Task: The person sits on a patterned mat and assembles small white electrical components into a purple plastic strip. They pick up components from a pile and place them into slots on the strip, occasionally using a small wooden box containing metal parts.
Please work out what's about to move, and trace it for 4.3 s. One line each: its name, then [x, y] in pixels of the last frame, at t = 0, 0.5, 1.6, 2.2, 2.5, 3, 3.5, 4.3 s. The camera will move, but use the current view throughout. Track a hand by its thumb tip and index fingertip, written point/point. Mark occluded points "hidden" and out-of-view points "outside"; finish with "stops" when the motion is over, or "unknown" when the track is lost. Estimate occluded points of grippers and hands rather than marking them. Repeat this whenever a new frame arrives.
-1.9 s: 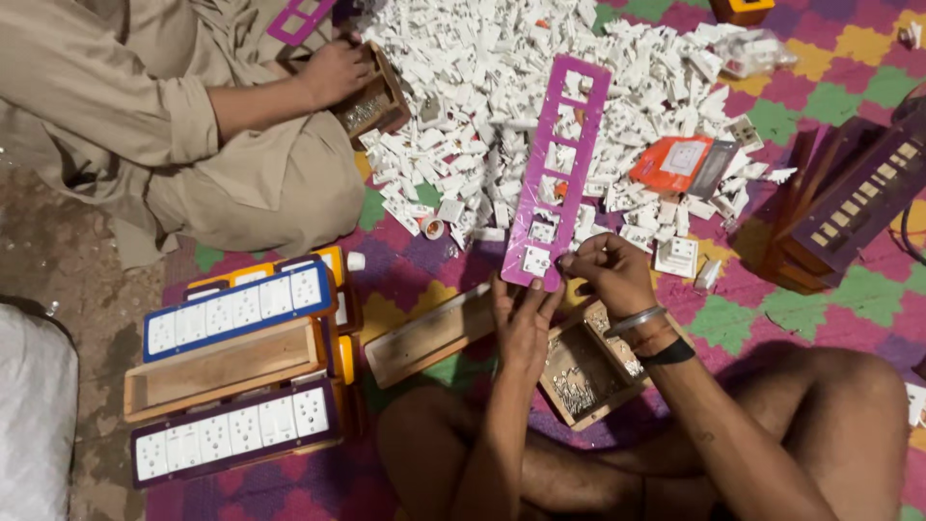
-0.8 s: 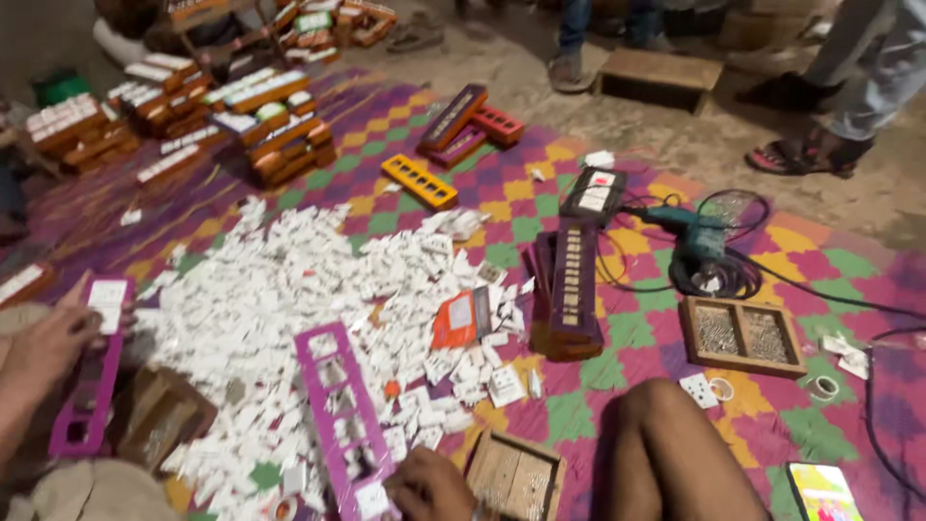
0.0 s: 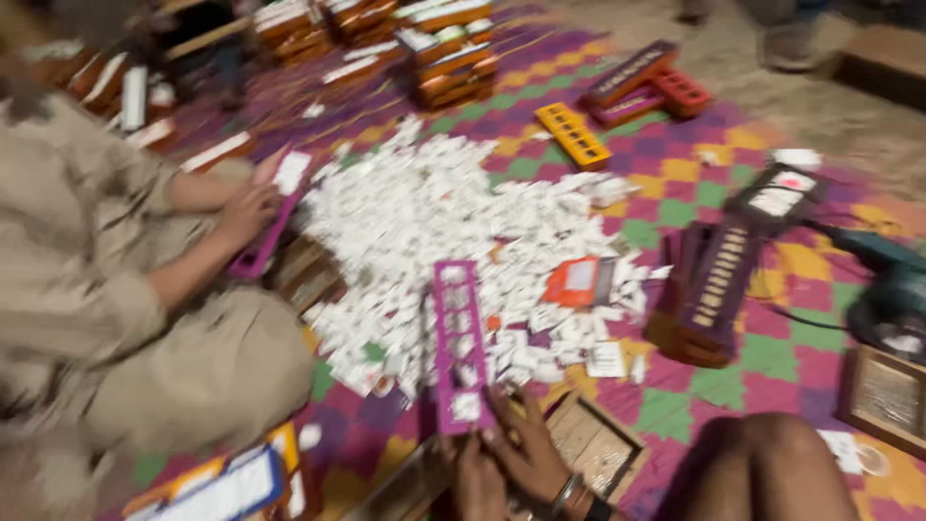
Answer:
purple slotted plastic strip: [460, 347] [459, 339] [467, 339] [474, 344] [486, 336] [486, 314] stops
left hand: [473, 415]/[451, 399] [475, 421]/[449, 405] [479, 419]/[447, 406] [487, 424]/[447, 416] [490, 415]/[450, 405] [489, 409]/[464, 389] [488, 414]/[458, 391] [493, 424]/[455, 400]
right hand: [493, 437]/[495, 400] [495, 444]/[483, 417] [579, 486]/[563, 461] [580, 468]/[573, 447] [563, 418]/[561, 413] [468, 378]/[472, 377] [471, 384]/[473, 378] [472, 378]/[479, 369]

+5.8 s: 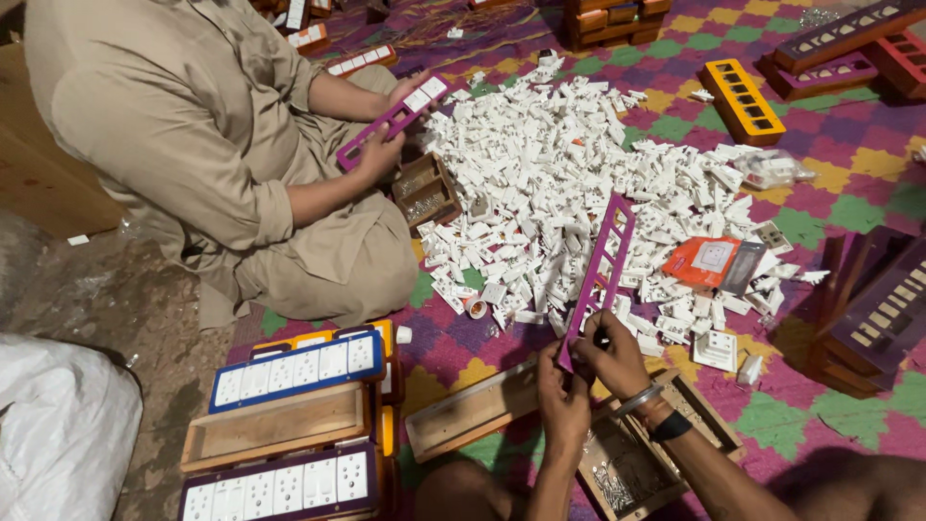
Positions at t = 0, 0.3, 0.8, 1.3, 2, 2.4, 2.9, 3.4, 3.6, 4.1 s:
purple slotted plastic strip: [596, 279] [601, 278] [672, 263] [492, 277] [548, 296] [602, 305] [607, 309] [580, 301] [544, 288] [536, 290]
small white switch module: hidden hidden hidden hidden [609, 315] [607, 338] [565, 354] [538, 350] [511, 346] [506, 348]
left hand: [582, 372]/[570, 343] [582, 372]/[570, 347] [597, 381]/[560, 321] [492, 358]/[438, 328] [528, 367]/[488, 329] [560, 370]/[530, 326] [556, 376]/[537, 324] [555, 364]/[512, 326] [532, 361]/[484, 327] [523, 351]/[481, 327]
right hand: [580, 341]/[591, 340] [591, 321]/[590, 323] [644, 296]/[641, 318] [598, 302]/[600, 292] [630, 333]/[628, 316] [632, 346]/[620, 328] [579, 367]/[579, 350] [604, 335]/[601, 327] [594, 307]/[594, 303] [581, 310]/[585, 283]

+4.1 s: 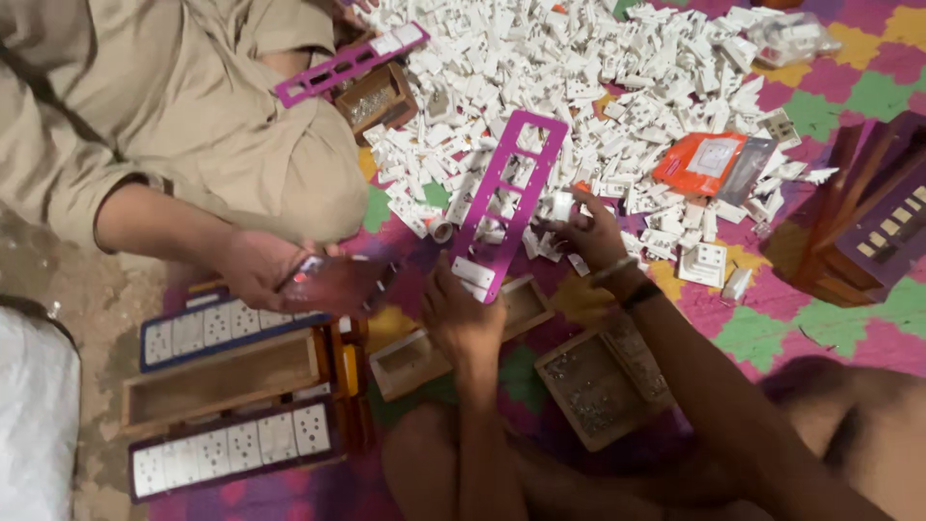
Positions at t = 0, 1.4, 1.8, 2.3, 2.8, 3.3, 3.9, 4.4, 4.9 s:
purple slotted plastic strip: [505, 205] [577, 212] [589, 222] [588, 221] [585, 221] [588, 223] [569, 225] [577, 226] [577, 228]
small white switch module: [561, 207] [528, 268] [538, 269] [540, 265] [538, 264] [538, 268] [526, 270] [534, 269] [534, 270]
left hand: [491, 275]/[443, 252] [551, 297]/[500, 251] [550, 294]/[501, 251] [548, 292]/[502, 249] [544, 292]/[502, 249] [547, 294]/[502, 253] [529, 297]/[490, 254] [541, 297]/[498, 253] [540, 300]/[499, 254]
right hand: [557, 223]/[562, 191] [545, 274]/[540, 260] [561, 275]/[557, 265] [636, 352]/[630, 330] [633, 359]/[623, 348] [631, 366]/[642, 367] [594, 399]/[581, 389] [595, 424]/[591, 414] [602, 404]/[599, 389]

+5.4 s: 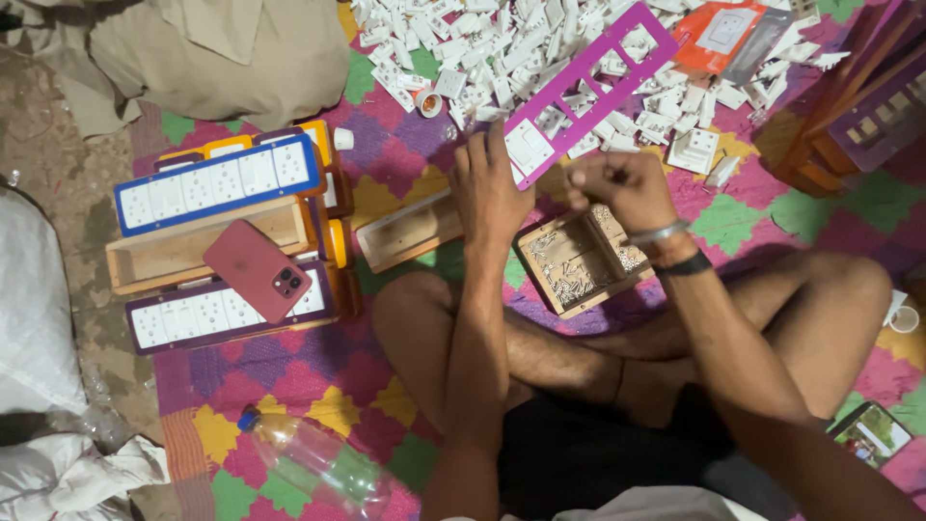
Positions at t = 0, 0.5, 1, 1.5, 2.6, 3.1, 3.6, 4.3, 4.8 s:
purple slotted plastic strip: [586, 95] [583, 100] [567, 108] [559, 101] [594, 102] [597, 100] [608, 107] [608, 117] [602, 116]
small white switch module: [534, 140] [533, 140] [521, 150] [517, 148] [535, 146] [538, 143] [544, 147] [551, 154] [549, 154]
left hand: [528, 175]/[499, 121] [530, 172]/[499, 123] [526, 180]/[491, 126] [526, 178]/[487, 129] [535, 181]/[506, 117] [534, 177]/[505, 117] [538, 176]/[516, 116] [545, 197]/[521, 126] [547, 196]/[521, 129]
right hand: [579, 180]/[573, 177] [553, 157]/[560, 151] [531, 152]/[541, 152] [527, 162]/[535, 170] [570, 278]/[550, 262] [575, 278]/[577, 265] [555, 142]/[560, 137] [548, 129]/[553, 124] [547, 131]/[562, 118]

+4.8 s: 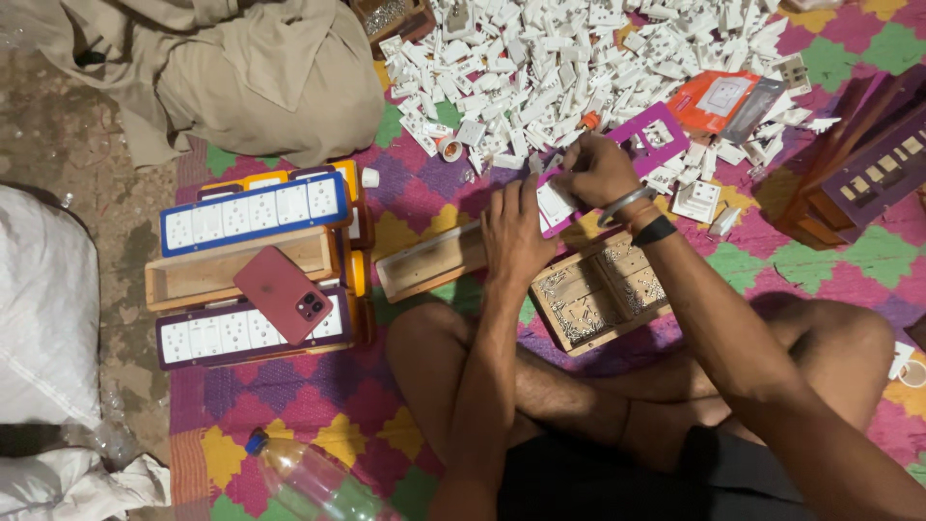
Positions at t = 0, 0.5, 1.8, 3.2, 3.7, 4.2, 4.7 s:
left hand: [556, 238]/[533, 176] [546, 221]/[521, 167] [547, 227]/[525, 166] [550, 225]/[527, 171] [549, 233]/[529, 174] [549, 229]/[532, 173] [537, 232]/[525, 178]
right hand: [557, 179]/[571, 168] [581, 304]/[580, 273] [581, 324]/[579, 316] [600, 253]/[623, 255] [565, 220]/[564, 211] [557, 219]/[560, 215] [555, 220]/[559, 224]

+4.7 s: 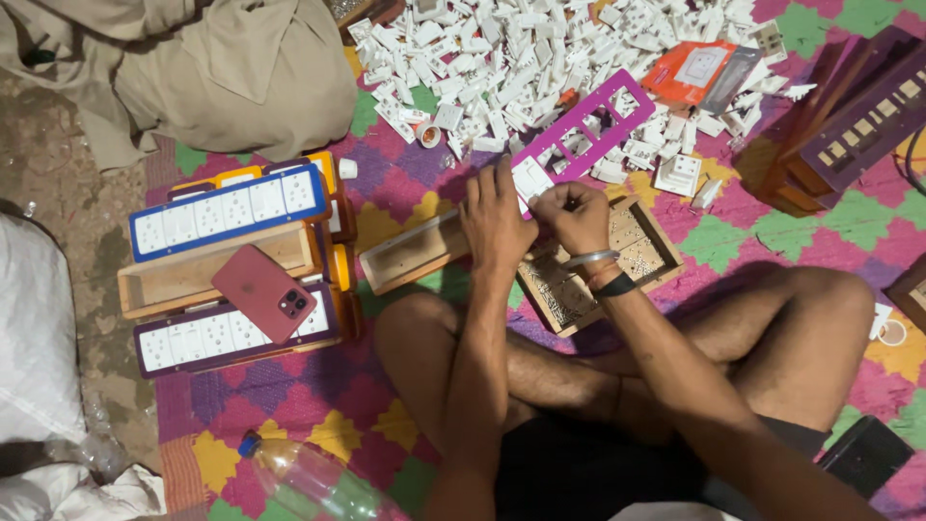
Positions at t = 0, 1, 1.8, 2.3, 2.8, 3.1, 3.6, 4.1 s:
purple slotted plastic strip: [579, 143] [585, 142] [555, 134] [553, 134] [556, 135] [558, 135] [553, 141] [547, 141]
small white switch module: [534, 175] [541, 180] [513, 177] [513, 176] [514, 177] [514, 176] [512, 178] [506, 180]
black smartphone: [864, 457] [864, 457] [863, 463] [863, 466] [883, 450] outside [860, 161] [810, 189]
left hand: [520, 214]/[505, 159] [528, 216]/[510, 165] [516, 206]/[483, 162] [517, 202]/[481, 162] [519, 207]/[480, 162] [518, 201]/[483, 161] [511, 204]/[481, 160] [506, 208]/[475, 162]
right hand: [537, 201]/[542, 205] [536, 199]/[569, 192] [838, 383]/[867, 372] [787, 461]/[818, 462] [808, 445]/[854, 454] [831, 347]/[908, 347] [719, 215]/[839, 177] [719, 238]/[832, 189]

